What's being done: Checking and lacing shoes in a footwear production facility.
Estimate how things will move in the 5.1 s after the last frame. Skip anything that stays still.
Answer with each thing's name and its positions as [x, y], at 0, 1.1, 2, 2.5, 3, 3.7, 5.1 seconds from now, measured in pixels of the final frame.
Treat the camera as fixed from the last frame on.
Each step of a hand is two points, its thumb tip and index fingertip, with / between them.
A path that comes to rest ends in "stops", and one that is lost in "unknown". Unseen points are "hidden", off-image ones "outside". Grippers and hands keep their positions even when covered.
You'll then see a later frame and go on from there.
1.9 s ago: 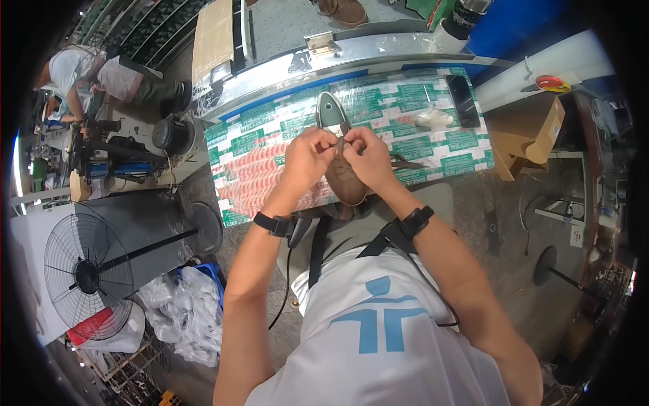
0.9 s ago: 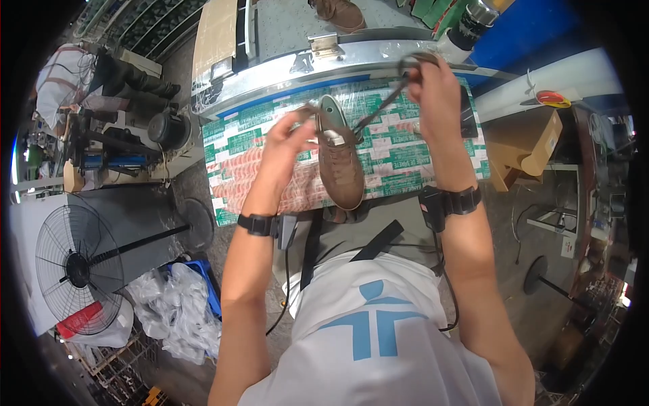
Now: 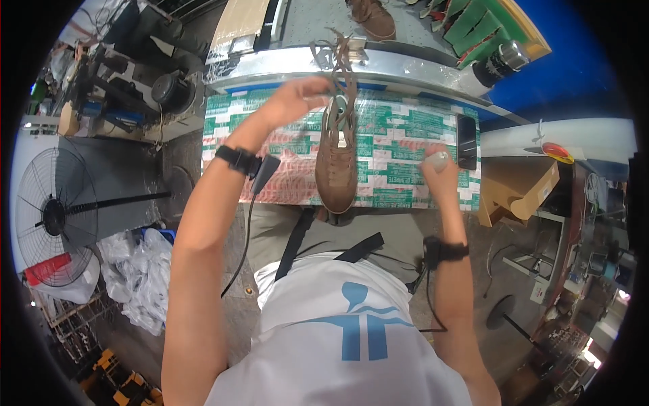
brown lace-up shoe: [337, 158] [336, 160] [335, 159] [338, 162] [336, 159] [248, 42] [225, 18]
brown lace-up shoe: [372, 16] [372, 16] [372, 16] [372, 16] [372, 16] [372, 16] [332, 122]
hook tool with white wrapped handle: [439, 161] [338, 216] [361, 189] [363, 199] [388, 196] [409, 178] hidden
left hand: [328, 106]/[322, 80] [340, 136]/[331, 98] [346, 138]/[332, 99] [346, 138]/[332, 100] [353, 161]/[322, 118] [246, 15]/[236, 12] [282, 147]/[274, 126]
right hand: [422, 166]/[425, 151] [322, 224]/[327, 183] [347, 193]/[362, 154] [351, 204]/[364, 161] [372, 198]/[399, 164] [399, 178]/[421, 150] [344, 159]/[361, 140]

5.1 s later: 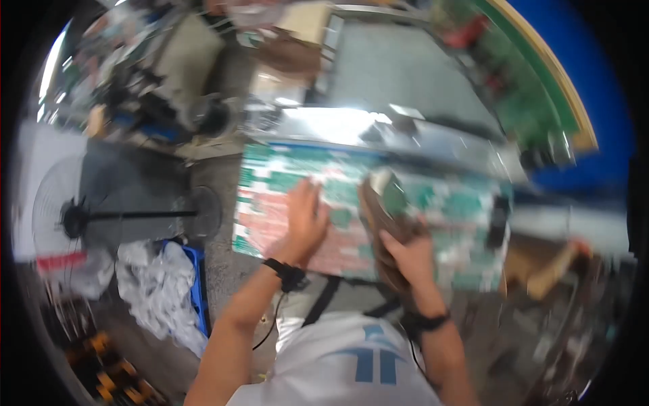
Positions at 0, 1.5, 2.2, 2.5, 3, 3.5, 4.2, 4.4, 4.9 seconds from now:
brown lace-up shoe: [390, 225] [393, 300] [387, 268] [387, 253] [387, 250] [387, 256] [389, 278] [390, 308] [387, 251]
hook tool with white wrapped handle: hidden [454, 293] [454, 293] [454, 293] [454, 293] [454, 293] [454, 293] [454, 293] [446, 258]
left hand: [329, 208]/[325, 184] [357, 291]/[359, 285] [357, 240]/[360, 237] [364, 293]/[364, 291] [330, 293]/[328, 293] [316, 292]/[325, 285] [347, 190]/[354, 184] [431, 241]/[430, 239] [376, 166]/[373, 130]
right hand: [388, 237]/[407, 216] [396, 283]/[390, 277] [459, 266]/[452, 261] [416, 285]/[408, 282] [395, 303]/[388, 290] [395, 240]/[398, 231] [486, 211]/[485, 204] [479, 197]/[471, 175] [444, 265]/[450, 244]

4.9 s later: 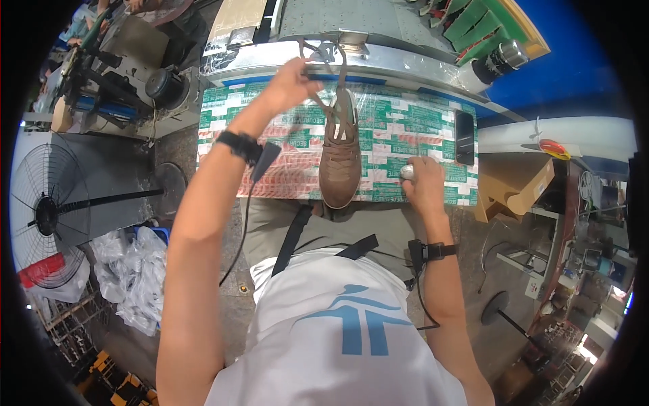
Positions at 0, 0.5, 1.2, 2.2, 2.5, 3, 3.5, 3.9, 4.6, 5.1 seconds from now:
brown lace-up shoe: [341, 152] [337, 150] [337, 151] [338, 146] [338, 129] outside outside stops
hook tool with white wrapped handle: [409, 173] [342, 188] [362, 190] [409, 161] [409, 161] [409, 161] [409, 161] [409, 161] [406, 160] hidden
left hand: [316, 87]/[309, 57] [338, 130]/[335, 88] [341, 133]/[336, 91] [249, 110]/[236, 95] [254, 110]/[238, 95] [259, 114]/[244, 98] [251, 115]/[237, 96] [256, 116]/[240, 99] [251, 117]/[235, 99] [249, 119]/[234, 100]
right hand: [409, 179]/[409, 156] [338, 195]/[339, 148] [350, 197]/[358, 151] [322, 168]/[355, 131] [332, 138]/[350, 112] outside [459, 8]/[474, 16] [411, 95]/[410, 85] [413, 142]/[410, 139] [414, 144]/[410, 144]

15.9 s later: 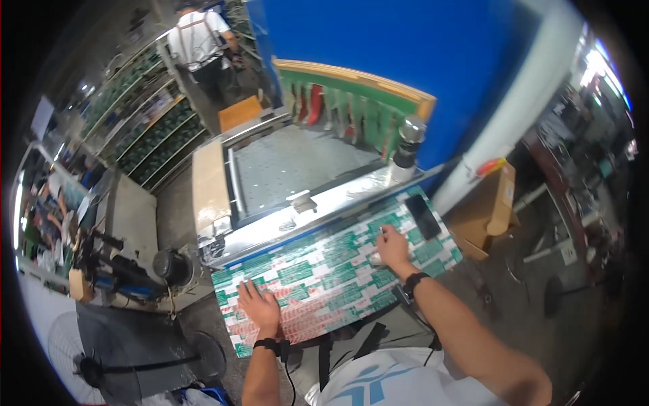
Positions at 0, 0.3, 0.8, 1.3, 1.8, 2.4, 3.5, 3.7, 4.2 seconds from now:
hook tool with white wrapped handle: [376, 260] [377, 263] [355, 268] [357, 275] [354, 274] [363, 276] [347, 280] [386, 288] [328, 296]
right hand: [380, 236]/[382, 229] [384, 239]/[383, 242] [350, 272]/[346, 271] [354, 298]/[351, 293] [355, 293]/[353, 291] [369, 292]/[361, 298] [347, 311]/[343, 320] [358, 304]/[352, 310] [351, 307]/[349, 317]

